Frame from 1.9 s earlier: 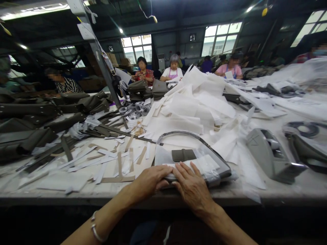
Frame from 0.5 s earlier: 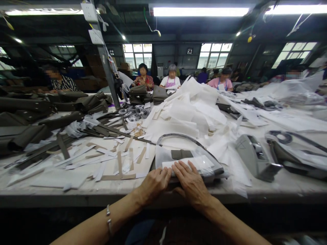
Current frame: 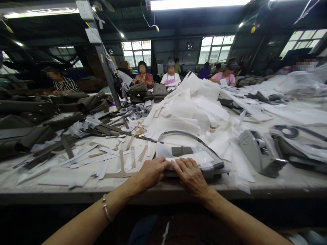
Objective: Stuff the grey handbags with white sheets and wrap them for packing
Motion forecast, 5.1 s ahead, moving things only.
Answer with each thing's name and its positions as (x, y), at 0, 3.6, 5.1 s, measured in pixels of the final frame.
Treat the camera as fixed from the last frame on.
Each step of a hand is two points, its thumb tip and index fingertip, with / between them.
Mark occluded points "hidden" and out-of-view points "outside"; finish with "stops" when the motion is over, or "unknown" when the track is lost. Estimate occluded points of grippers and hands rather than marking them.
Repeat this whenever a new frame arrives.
grey handbag wrapped in white sheets: (189, 162) hidden (180, 160)
strip of clear tape: hidden (251, 155) (165, 170)
right hand: (179, 170)/(171, 162) (240, 159)/(241, 166) (157, 141)/(159, 145)

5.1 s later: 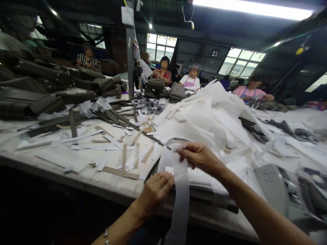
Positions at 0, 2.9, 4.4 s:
grey handbag wrapped in white sheets: (193, 178) (194, 166) (196, 171)
strip of clear tape: (181, 191) (165, 176) (181, 187)
left hand: (169, 186)/(176, 180) (159, 176)/(166, 165) (172, 186)/(181, 177)
right hand: (178, 152)/(176, 155) (169, 182)/(167, 183) (176, 154)/(176, 152)

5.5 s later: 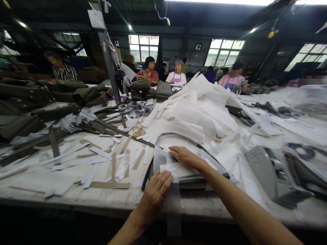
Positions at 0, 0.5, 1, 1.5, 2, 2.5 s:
strip of clear tape: (173, 194) (168, 189) (167, 195) (167, 200) (165, 198) (163, 217)
left hand: (162, 187)/(174, 178) (160, 180)/(170, 171) (159, 181)/(167, 171) (163, 180)/(170, 174) (164, 179)/(170, 172) (165, 176)/(171, 172)
right hand: (171, 154)/(168, 152) (180, 185)/(168, 172) (171, 185)/(168, 175) (174, 209)/(169, 202) (175, 212)/(163, 215) (171, 224)/(161, 224)

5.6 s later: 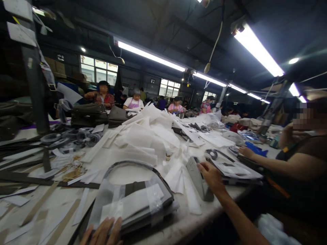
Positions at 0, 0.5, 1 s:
strip of clear tape: hidden (204, 175) (211, 190)
right hand: (196, 166)/(196, 169) (207, 173)/(208, 179) (218, 196)/(220, 202)

